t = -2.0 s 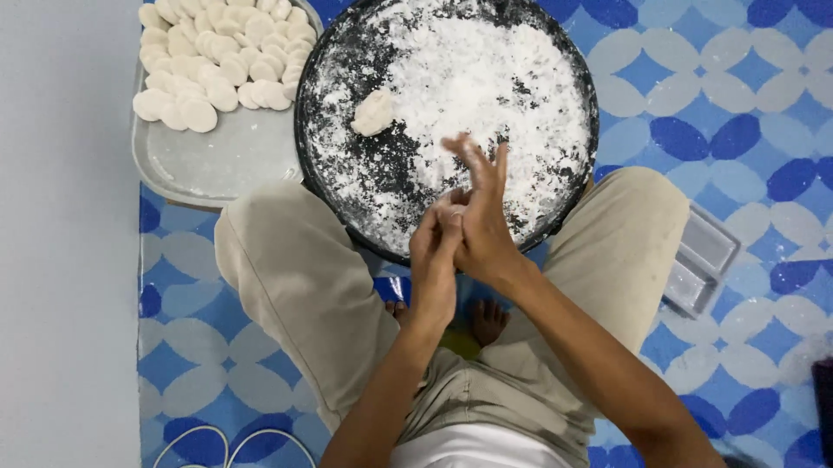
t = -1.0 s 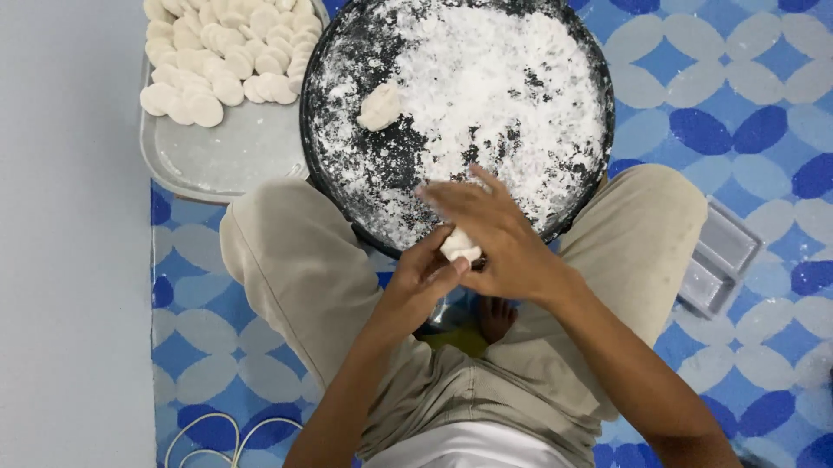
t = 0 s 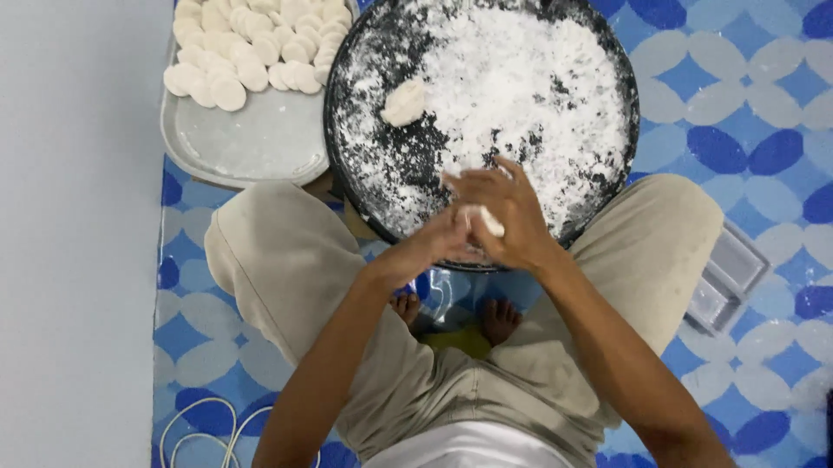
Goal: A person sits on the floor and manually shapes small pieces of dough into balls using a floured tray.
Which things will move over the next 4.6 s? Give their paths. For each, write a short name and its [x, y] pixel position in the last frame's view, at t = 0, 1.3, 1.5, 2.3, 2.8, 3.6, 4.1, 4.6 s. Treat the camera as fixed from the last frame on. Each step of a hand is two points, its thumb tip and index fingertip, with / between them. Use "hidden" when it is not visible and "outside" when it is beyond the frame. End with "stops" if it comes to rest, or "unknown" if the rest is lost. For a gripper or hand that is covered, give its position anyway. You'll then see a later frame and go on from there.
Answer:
small white dough piece: [488, 221] [475, 230] [489, 218] [483, 224] [481, 203] [470, 198] [488, 197] [479, 197]
left hand: [472, 210]/[504, 212] [473, 223]/[484, 201] [490, 238]/[491, 224] [490, 220]/[473, 228] [480, 199]/[497, 224] [468, 193]/[478, 179] [485, 216]/[468, 160] [472, 197]/[481, 182]
right hand: [464, 211]/[447, 200] [458, 218]/[436, 186] [463, 210]/[458, 191] [454, 246]/[452, 176] [469, 195]/[456, 196] [450, 229]/[482, 139] [476, 207]/[473, 180] [473, 223]/[484, 161]

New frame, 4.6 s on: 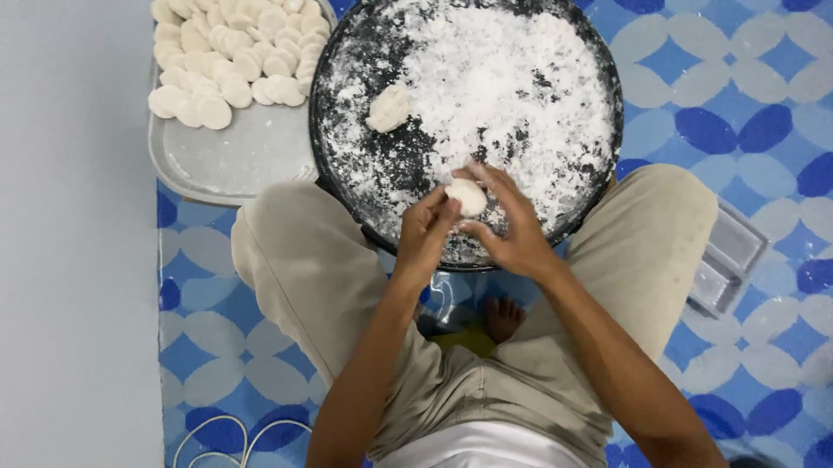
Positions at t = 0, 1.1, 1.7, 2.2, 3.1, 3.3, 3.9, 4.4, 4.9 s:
small white dough piece: [466, 198] [482, 200] [471, 212] [475, 235] [481, 239] [478, 210] [472, 239] [463, 211] [492, 203]
left hand: [459, 198]/[467, 182] [497, 212]/[493, 206] [489, 211]/[485, 229] [483, 244]/[492, 230] [497, 247]/[478, 260] [490, 217]/[487, 221] [479, 244]/[483, 250] [455, 208]/[460, 237] [506, 231]/[502, 212]
right hand: [462, 224]/[468, 162] [473, 215]/[483, 161] [462, 217]/[458, 199] [440, 244]/[444, 215] [456, 256]/[445, 207] [479, 230]/[447, 177] [444, 248]/[438, 207] [445, 227]/[443, 146] [451, 237]/[459, 180]

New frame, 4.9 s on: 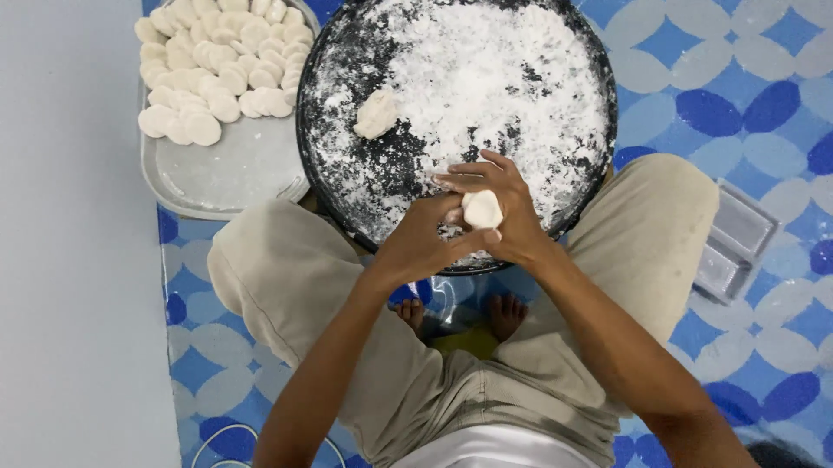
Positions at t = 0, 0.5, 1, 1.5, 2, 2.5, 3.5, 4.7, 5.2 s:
small white dough piece: [482, 209] [474, 223] [474, 204] [471, 216] [459, 200] [455, 219] [471, 207] [472, 213] [476, 217]
left hand: [496, 239]/[492, 218] [479, 222]/[481, 233] [479, 225]/[471, 236] [471, 221]/[473, 227] [467, 212]/[466, 218] [472, 223]/[463, 249] [484, 211]/[478, 219] [488, 212]/[470, 217] [492, 228]/[490, 223]
right hand: [442, 246]/[448, 187] [447, 235]/[459, 135] [464, 233]/[442, 181] [443, 240]/[434, 159] [454, 219]/[485, 107] [451, 232]/[425, 174] [445, 205]/[443, 177] [495, 225]/[443, 166] [449, 224]/[447, 164]

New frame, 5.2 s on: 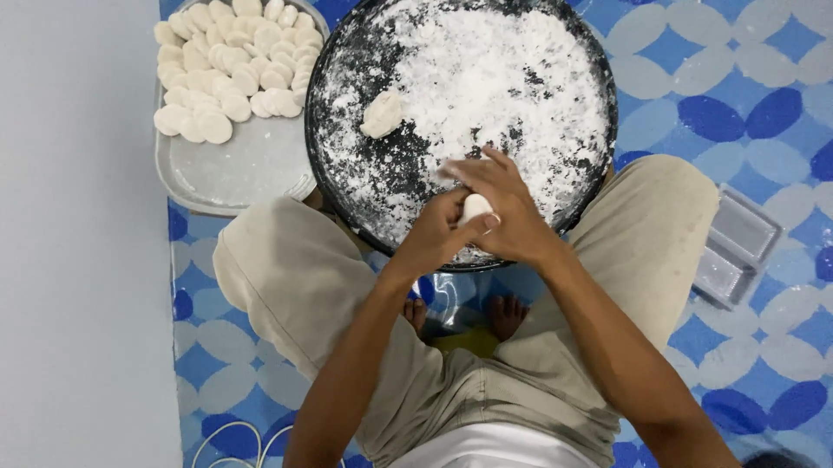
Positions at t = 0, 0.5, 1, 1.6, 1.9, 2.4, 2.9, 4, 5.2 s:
left hand: [491, 221]/[489, 217] [490, 228]/[495, 241] [493, 232]/[481, 232] [468, 232]/[465, 223] [483, 226]/[481, 215] [503, 220]/[482, 211] [481, 220]/[460, 240] [484, 219]/[486, 219] [458, 218]/[472, 209]
right hand: [450, 218]/[447, 159] [448, 232]/[449, 186] [443, 224]/[475, 156] [439, 243]/[436, 167] [446, 220]/[453, 179] [445, 188]/[445, 164] [448, 238]/[436, 170] [449, 244]/[438, 166] [439, 222]/[448, 161]

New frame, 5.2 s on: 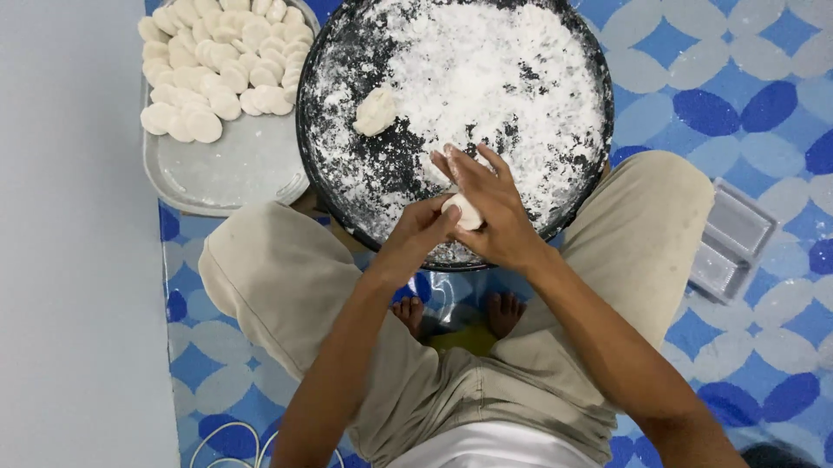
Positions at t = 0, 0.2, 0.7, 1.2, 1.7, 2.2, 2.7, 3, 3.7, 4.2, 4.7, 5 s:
small white dough piece: [462, 212] [462, 209] [471, 210] [482, 215] [475, 208] [475, 206] [480, 212] [473, 213] [476, 203] [468, 219] [484, 210] [476, 212]
left hand: [455, 215]/[469, 206] [460, 204]/[474, 185] [452, 195]/[463, 219] [483, 206]/[484, 228] [483, 212]/[471, 177] [488, 215]/[491, 204] [478, 203]/[491, 239] [478, 210]/[484, 224] [480, 202]/[489, 209] [487, 234]/[483, 198] [478, 218]/[491, 219] [465, 197]/[480, 198]
right hand: [437, 220]/[446, 157] [433, 223]/[486, 116] [432, 224]/[440, 164] [439, 232]/[448, 164] [442, 219]/[440, 159] [449, 212]/[445, 164] [442, 227]/[464, 119] [443, 225]/[439, 175] [442, 211]/[444, 172] [444, 243]/[438, 162] [457, 218]/[464, 142] [433, 228]/[451, 153]

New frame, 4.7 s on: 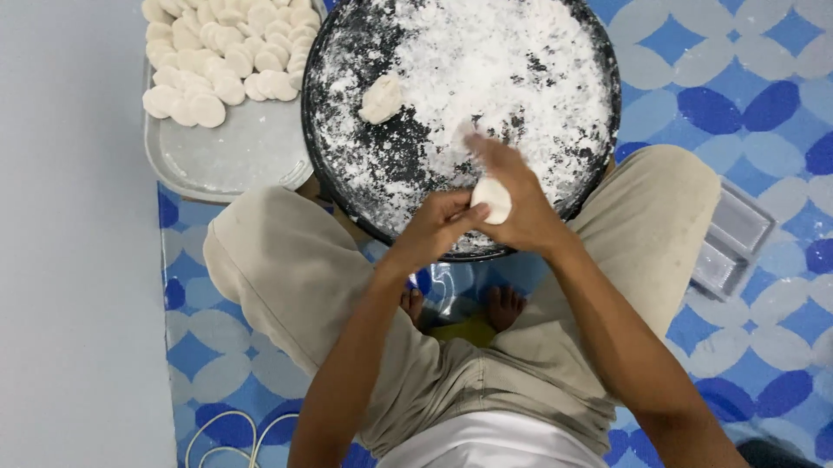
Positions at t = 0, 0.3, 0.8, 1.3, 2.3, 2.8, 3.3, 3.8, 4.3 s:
small white dough piece: [491, 200] [482, 202] [482, 194] [480, 199] [481, 193] [475, 199] [467, 196] [470, 200] [457, 174]
left hand: [484, 209]/[497, 210] [472, 187]/[486, 189] [482, 196]/[487, 189] [494, 210]/[492, 199] [497, 225]/[487, 191] [471, 192]/[481, 178] [493, 206]/[486, 189] [460, 184]/[479, 196] [449, 171]/[444, 150]
right hand: [463, 208]/[473, 131] [439, 217]/[459, 142] [457, 205]/[484, 114] [454, 210]/[489, 113] [447, 208]/[459, 144] [443, 211]/[465, 124] [437, 199]/[458, 128] [442, 225]/[444, 150] [470, 182]/[471, 169]

